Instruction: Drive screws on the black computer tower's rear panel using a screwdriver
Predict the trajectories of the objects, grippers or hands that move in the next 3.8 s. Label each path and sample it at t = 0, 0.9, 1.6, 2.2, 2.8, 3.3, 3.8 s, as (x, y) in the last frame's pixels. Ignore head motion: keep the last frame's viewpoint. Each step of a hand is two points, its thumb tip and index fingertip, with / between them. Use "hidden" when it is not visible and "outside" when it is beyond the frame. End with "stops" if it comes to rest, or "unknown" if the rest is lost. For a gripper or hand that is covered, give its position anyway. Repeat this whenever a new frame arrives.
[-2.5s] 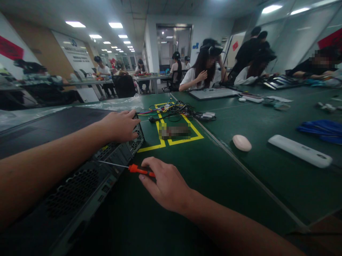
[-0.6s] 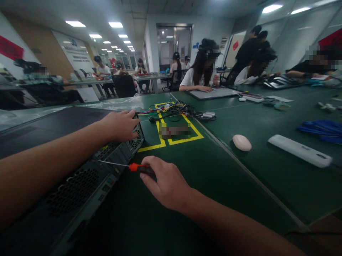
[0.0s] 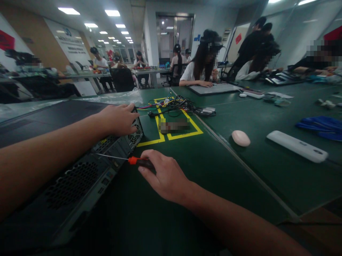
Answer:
left hand: (137, 128)/(139, 117) (137, 127)/(140, 118) (136, 127)/(138, 117) (137, 118)/(137, 107) (136, 119)/(135, 105) (134, 118)/(135, 105) (134, 116)/(134, 105)
right hand: (140, 168)/(139, 162) (137, 166)/(138, 162) (141, 168)/(139, 162) (145, 167)/(142, 159) (144, 160)/(144, 158) (144, 162)/(144, 156) (141, 163)/(140, 156)

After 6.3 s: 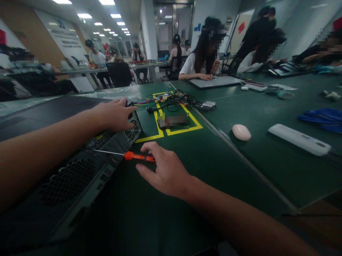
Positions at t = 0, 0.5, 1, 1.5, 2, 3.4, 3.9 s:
right hand: (136, 166)/(137, 153) (139, 164)/(138, 157) (138, 164)/(138, 157) (138, 164)/(138, 157) (135, 162)/(137, 156) (139, 163)/(139, 156) (136, 158)/(139, 152)

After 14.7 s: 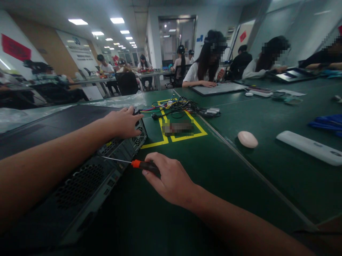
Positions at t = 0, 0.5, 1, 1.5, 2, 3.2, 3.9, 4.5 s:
left hand: (142, 132)/(143, 115) (138, 125)/(143, 115) (137, 123)/(142, 115) (136, 124)/(142, 115) (137, 122)/(142, 115) (139, 123)/(145, 116) stops
right hand: (144, 172)/(143, 165) (144, 172)/(143, 165) (141, 170)/(143, 165) (140, 177)/(142, 161) (145, 172)/(143, 166) (151, 169)/(150, 167) (148, 168)/(148, 168) (150, 172)/(150, 168)

